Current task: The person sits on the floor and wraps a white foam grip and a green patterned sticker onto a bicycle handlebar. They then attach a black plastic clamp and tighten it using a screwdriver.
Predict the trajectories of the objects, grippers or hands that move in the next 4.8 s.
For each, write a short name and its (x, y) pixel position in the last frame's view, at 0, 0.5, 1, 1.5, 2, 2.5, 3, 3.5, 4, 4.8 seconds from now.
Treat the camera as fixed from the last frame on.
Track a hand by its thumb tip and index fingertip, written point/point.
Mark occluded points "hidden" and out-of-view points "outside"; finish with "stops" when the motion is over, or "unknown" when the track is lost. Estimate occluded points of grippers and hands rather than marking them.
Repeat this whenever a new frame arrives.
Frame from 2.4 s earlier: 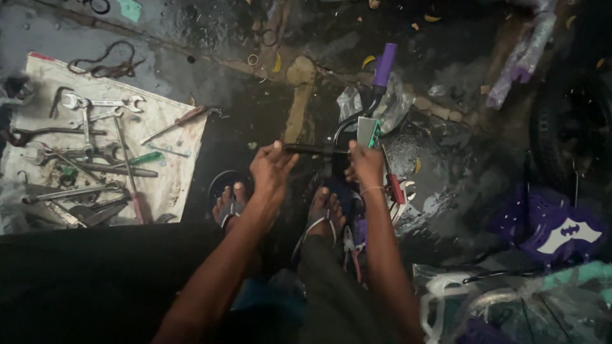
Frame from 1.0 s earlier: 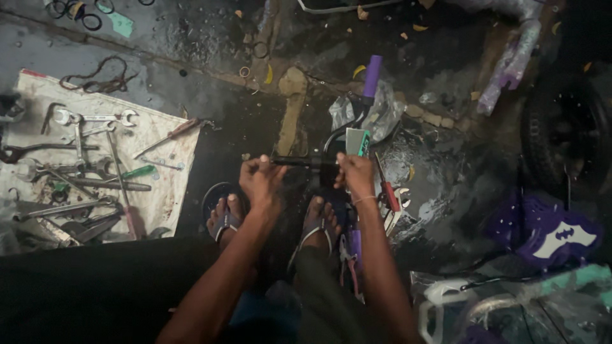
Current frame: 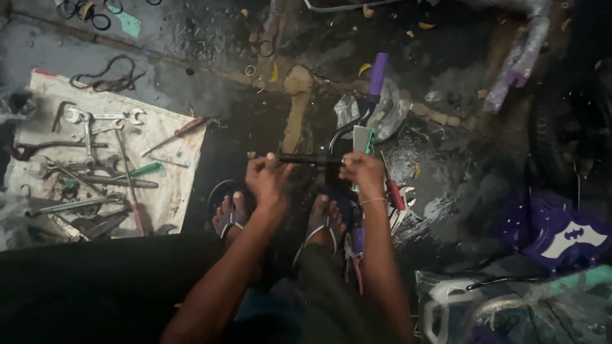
black bicycle handlebar with purple grips and green pad: (353, 156) (348, 155) (354, 156) (348, 158) (351, 157) (347, 159) (364, 159) (426, 128) outside (68, 220)
left hand: (269, 155)/(269, 160) (267, 155)/(266, 158) (268, 153)/(268, 157) (265, 153)/(266, 158) (267, 153)/(268, 159) (265, 155)/(260, 156) (277, 142)/(267, 134) (330, 180)/(343, 126) (192, 38)/outside (73, 290)/(51, 261)
right hand: (344, 155)/(343, 156) (347, 151)/(345, 164) (343, 155)/(341, 158) (341, 152)/(339, 162) (341, 153)/(340, 163) (352, 227)/(365, 226) (362, 236)/(373, 226) (438, 247)/(484, 222) unknown

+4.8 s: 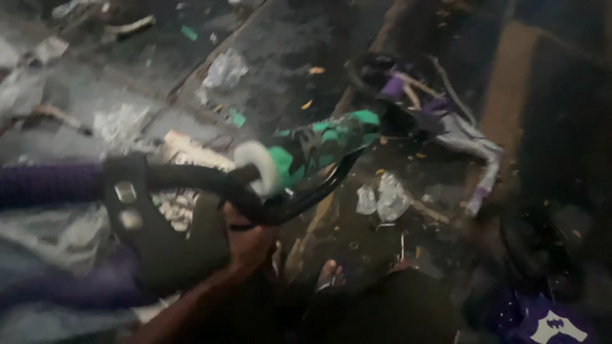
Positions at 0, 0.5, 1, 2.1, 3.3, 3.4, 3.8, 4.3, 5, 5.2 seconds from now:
black bicycle handlebar with purple grips and green pad: (301, 167) (270, 154) (269, 152) (277, 170) (284, 171) (287, 172) (297, 161) (297, 165) (298, 165) (297, 170)
screwdriver with bright red handle: (402, 252) (402, 265) (390, 256) (366, 246) (353, 232) (352, 232) (349, 231) (354, 228) (361, 224) (362, 227)
left hand: (286, 198)/(281, 185) (277, 201)/(278, 195) (286, 206)/(286, 199) (292, 214)/(292, 208) (291, 217)/(292, 219) (293, 219)/(292, 217) (291, 221)/(281, 208) (296, 217)/(297, 212) (298, 220)/(295, 212) (298, 219)/(300, 218)
right hand: (434, 186)/(430, 189) (432, 200)/(433, 199) (379, 267)/(384, 240) (346, 254)/(357, 235) (359, 249)/(364, 229) (357, 251)/(366, 241) (346, 239)/(351, 230) (350, 243)/(361, 219) (358, 247)/(371, 230) (355, 245)/(367, 235)

